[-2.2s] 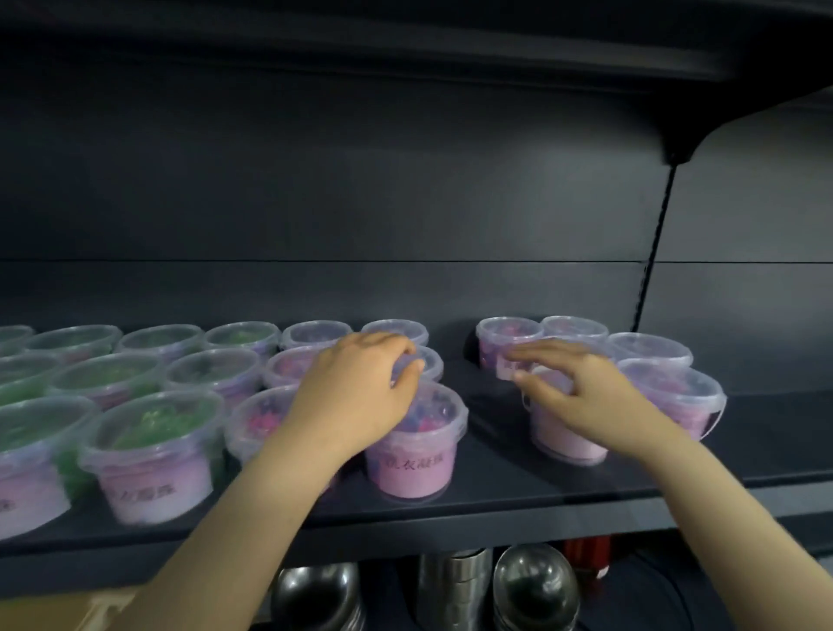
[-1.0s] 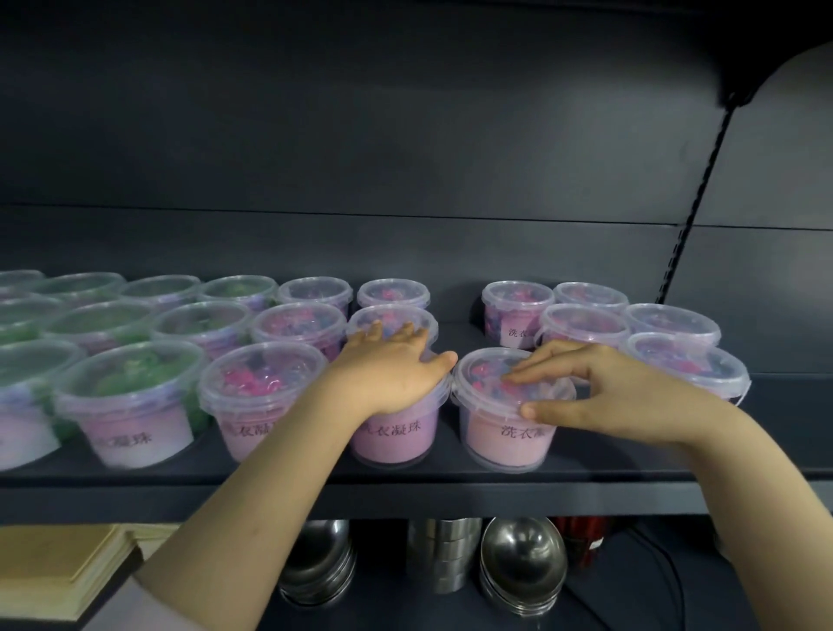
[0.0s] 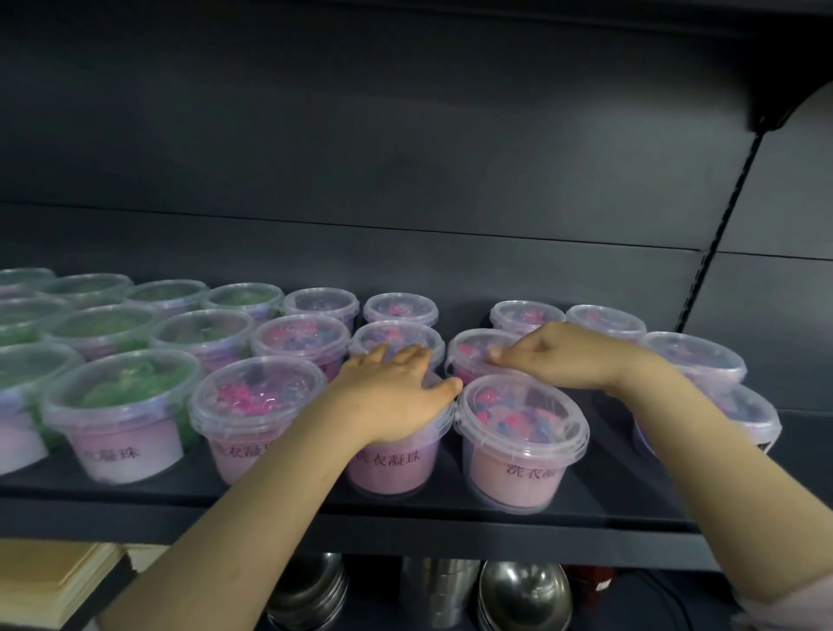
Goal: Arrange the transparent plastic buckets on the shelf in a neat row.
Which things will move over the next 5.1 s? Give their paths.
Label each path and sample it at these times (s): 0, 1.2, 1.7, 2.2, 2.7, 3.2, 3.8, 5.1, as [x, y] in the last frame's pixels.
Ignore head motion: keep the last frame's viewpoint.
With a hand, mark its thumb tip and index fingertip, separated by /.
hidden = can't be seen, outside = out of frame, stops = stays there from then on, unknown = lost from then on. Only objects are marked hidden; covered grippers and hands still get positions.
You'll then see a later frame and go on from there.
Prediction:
clear lidded bucket of pink laundry pods: [526, 320] [475, 317] [463, 316] [471, 315] stops
clear bucket of blue and pink pods with hanging handle: [731, 422] [731, 422] [731, 422] [731, 422] [731, 422] [737, 456] [705, 460] [637, 441]
clear lidded bucket of pink and blue pods: [692, 363] [692, 363] [692, 363] [692, 363] [692, 363] [692, 363] [692, 363] [656, 370]
left hand: [460, 377]/[431, 340] [460, 376]/[434, 336] [458, 374]/[431, 336] [457, 347]/[429, 378] [431, 413]/[429, 398] [536, 394]/[524, 348] [560, 388]/[532, 354] [590, 379]/[541, 339]
right hand: [490, 349]/[520, 389] [470, 316]/[466, 320] [462, 316]/[457, 312] [491, 351]/[480, 341] [521, 438]/[501, 401] [690, 407]/[677, 369] [673, 443]/[645, 412] [668, 361]/[637, 370]

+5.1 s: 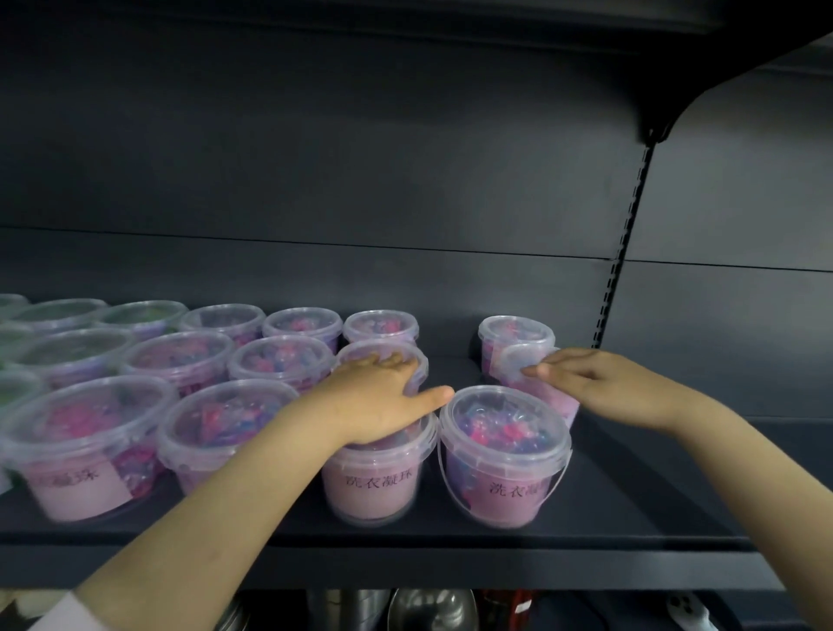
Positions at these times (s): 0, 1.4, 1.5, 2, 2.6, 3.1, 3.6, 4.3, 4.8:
clear lidded bucket of pink and blue pods: [538, 380] [477, 371] stops
clear lidded bucket with pink label: [514, 341] [494, 338] [477, 335] [451, 333] stops
left hand: [452, 391]/[424, 351] [452, 397]/[422, 353] [452, 395]/[423, 352] [450, 398]/[422, 353] [452, 389]/[424, 349] [410, 417]/[407, 411] [388, 448]/[394, 423] [281, 468]/[303, 399] [243, 465]/[254, 401]
right hand: [534, 370]/[517, 380] [509, 328]/[496, 341] [498, 332]/[479, 342] [463, 330]/[451, 337] [471, 341]/[455, 354] [493, 441]/[465, 405] [465, 461]/[455, 419] [451, 479]/[439, 428] [361, 466]/[358, 424]

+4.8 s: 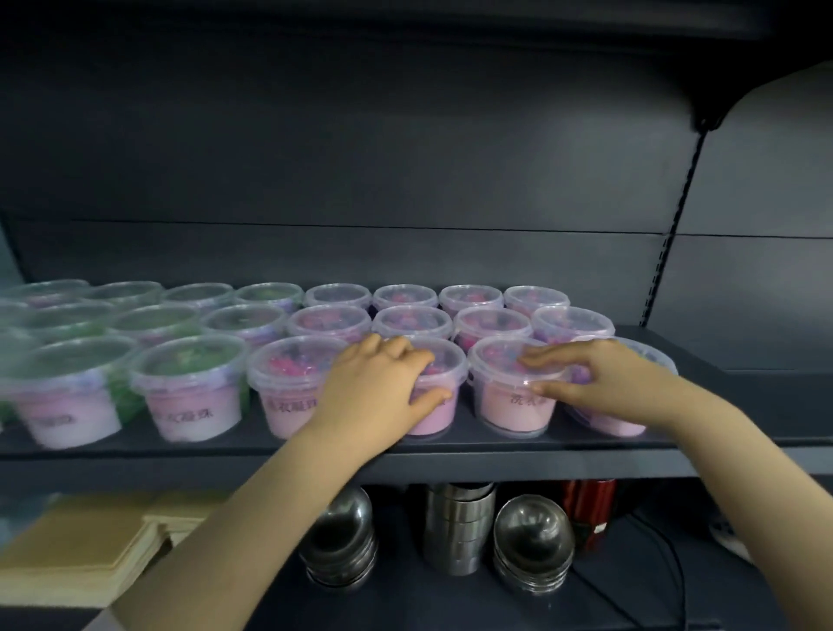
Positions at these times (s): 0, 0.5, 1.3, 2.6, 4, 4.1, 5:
left hand: [450, 387]/[435, 345] [324, 380]/[326, 352] [195, 380]/[217, 355] outside outside outside [524, 392]/[518, 375]
right hand: [531, 388]/[515, 361] [414, 387]/[417, 366] [290, 390]/[299, 370] outside/[32, 363] outside [8, 369]/[30, 343] [616, 392]/[598, 367]

